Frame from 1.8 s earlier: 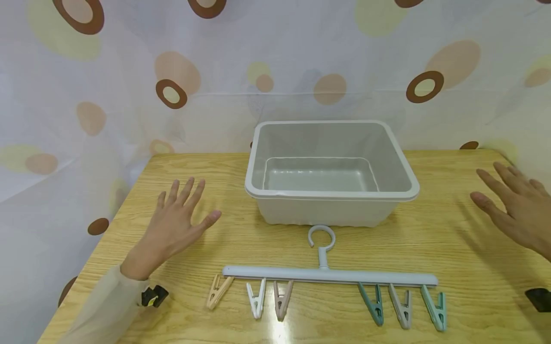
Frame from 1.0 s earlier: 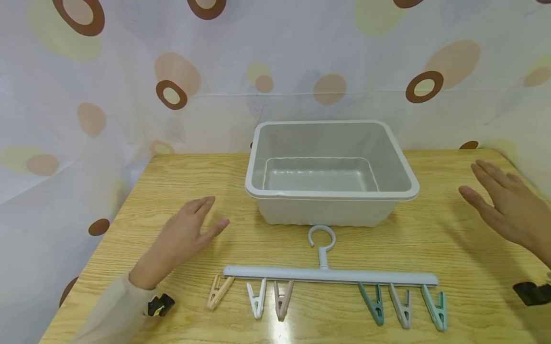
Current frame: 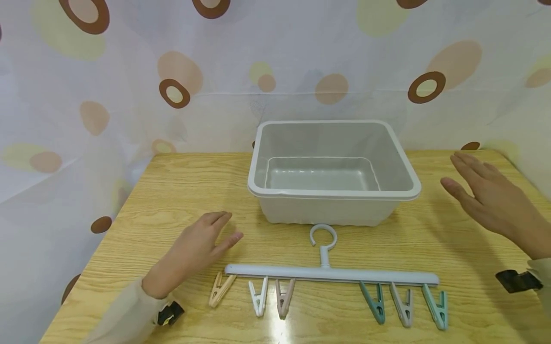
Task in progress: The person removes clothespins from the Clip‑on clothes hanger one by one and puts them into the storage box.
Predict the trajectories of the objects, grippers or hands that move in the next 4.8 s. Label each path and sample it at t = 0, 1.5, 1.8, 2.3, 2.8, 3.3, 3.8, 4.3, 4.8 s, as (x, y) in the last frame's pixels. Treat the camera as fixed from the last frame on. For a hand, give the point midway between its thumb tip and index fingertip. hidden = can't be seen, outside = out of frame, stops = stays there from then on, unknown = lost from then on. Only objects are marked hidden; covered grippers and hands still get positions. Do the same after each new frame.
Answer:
left hand: (244, 221) (266, 244) (275, 250) (283, 259) (288, 263) (293, 268) (294, 266) (295, 268) (295, 273)

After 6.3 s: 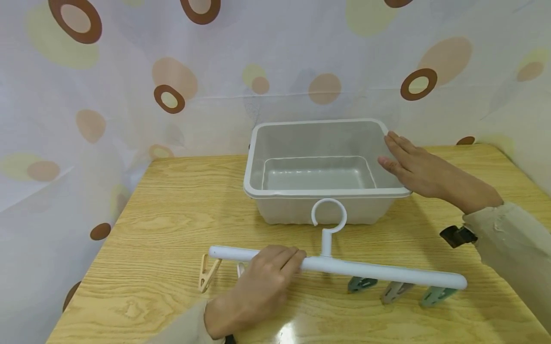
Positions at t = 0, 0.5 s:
pale blue clip-on hanger: (327, 265) (321, 245)
gray clothespin: (396, 291) (397, 269)
dark teal clothespin: (361, 284) (357, 263)
light teal clothespin: (437, 296) (439, 272)
left hand: (307, 257) (300, 237)

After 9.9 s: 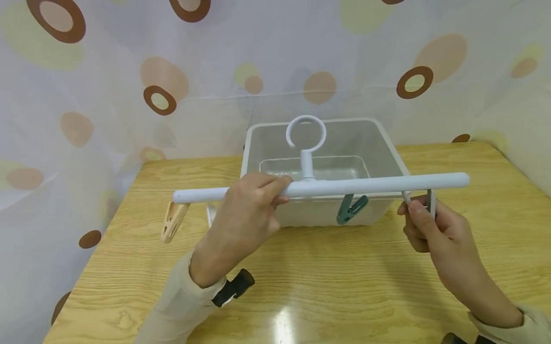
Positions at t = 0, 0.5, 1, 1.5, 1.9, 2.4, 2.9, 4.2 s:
pale blue clip-on hanger: (310, 187) (314, 193) (306, 187) (309, 191) (311, 195) (311, 196) (314, 199) hidden
gray clothespin: (420, 207) (434, 209) (431, 219) (447, 213) (444, 213) (438, 211) (433, 211) hidden
dark teal clothespin: (350, 208) (364, 231) (347, 208) (348, 213) (348, 217) (349, 216) (351, 220) hidden
left hand: (294, 189) (296, 196) (290, 191) (293, 193) (294, 198) (297, 199) (299, 202) unknown
right hand: (407, 210) (424, 209) (421, 225) (428, 217) (427, 214) (424, 213) (418, 213) unknown

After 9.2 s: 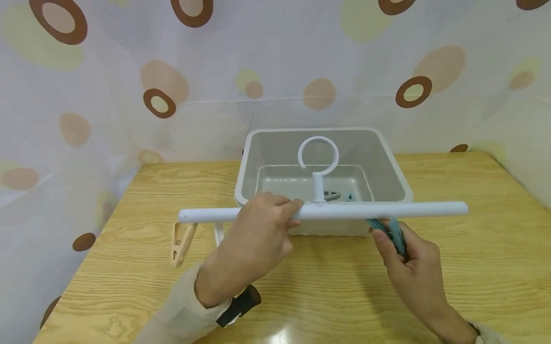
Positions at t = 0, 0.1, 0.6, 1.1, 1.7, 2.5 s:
dark teal clothespin: (390, 233) (390, 232) (388, 234) (387, 236) (382, 240) (421, 198)
right hand: (379, 235) (380, 235) (381, 227) (382, 231) (377, 237) (415, 200)

